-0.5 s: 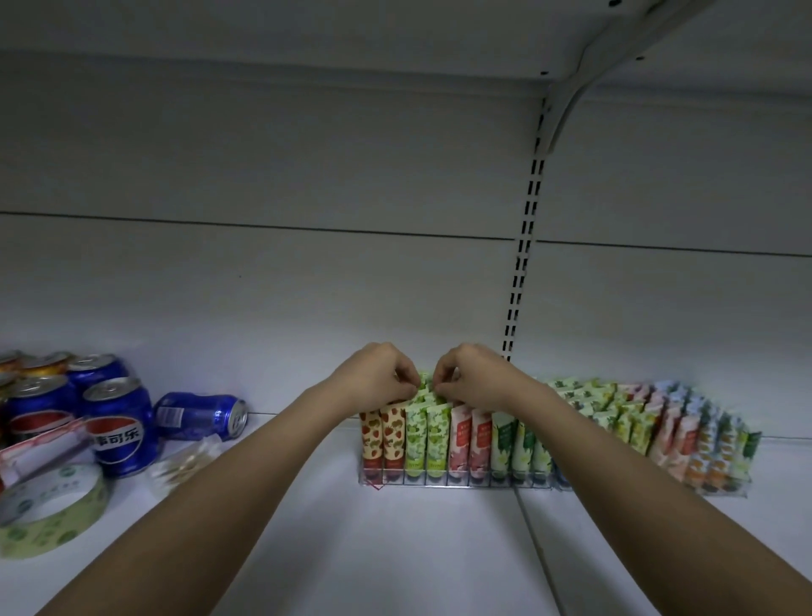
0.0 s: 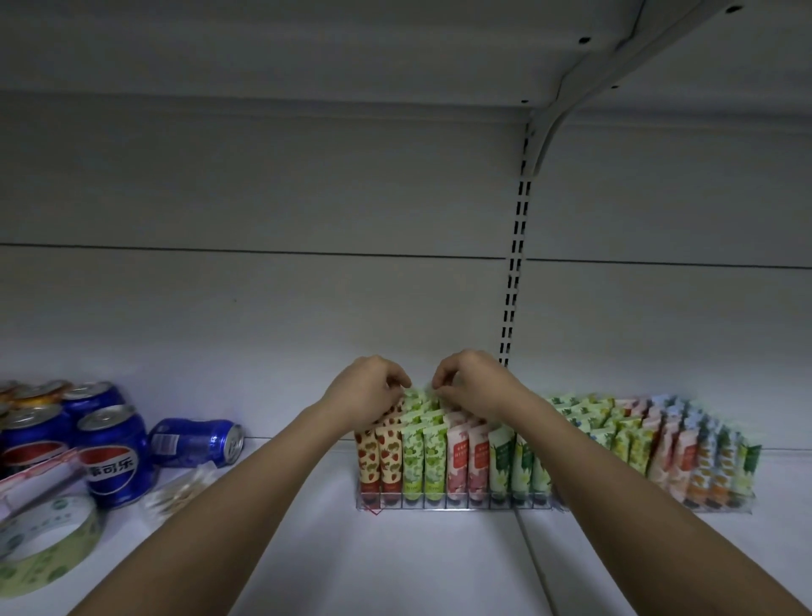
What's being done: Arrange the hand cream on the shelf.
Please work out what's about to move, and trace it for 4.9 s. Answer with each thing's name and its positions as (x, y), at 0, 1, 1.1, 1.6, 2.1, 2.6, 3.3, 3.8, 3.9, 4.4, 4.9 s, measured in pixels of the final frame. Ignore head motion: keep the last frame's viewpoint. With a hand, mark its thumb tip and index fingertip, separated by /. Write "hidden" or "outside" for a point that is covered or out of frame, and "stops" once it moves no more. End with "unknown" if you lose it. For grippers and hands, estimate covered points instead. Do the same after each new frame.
cream hand cream tube with red fruit print: hidden hidden hidden hidden hidden (390, 404) (378, 411) stops
left hand: (399, 387)/(408, 383) (409, 394)/(417, 393) (406, 379)/(415, 376) (408, 382)/(415, 380) (407, 380)/(418, 384) (381, 390)/(387, 386) (368, 430)/(378, 414) (360, 404)/(366, 399) (360, 414)/(366, 408) (362, 412)/(367, 411) (365, 406)/(368, 405)
right hand: (437, 387)/(435, 388) (429, 396)/(431, 400) (431, 380)/(429, 384) (426, 388)/(428, 385) (428, 382)/(429, 382) (419, 372)/(412, 375) (393, 423)/(388, 419) (386, 406)/(380, 407) (387, 409)/(381, 411) (387, 393)/(383, 400) (387, 403)/(388, 403)

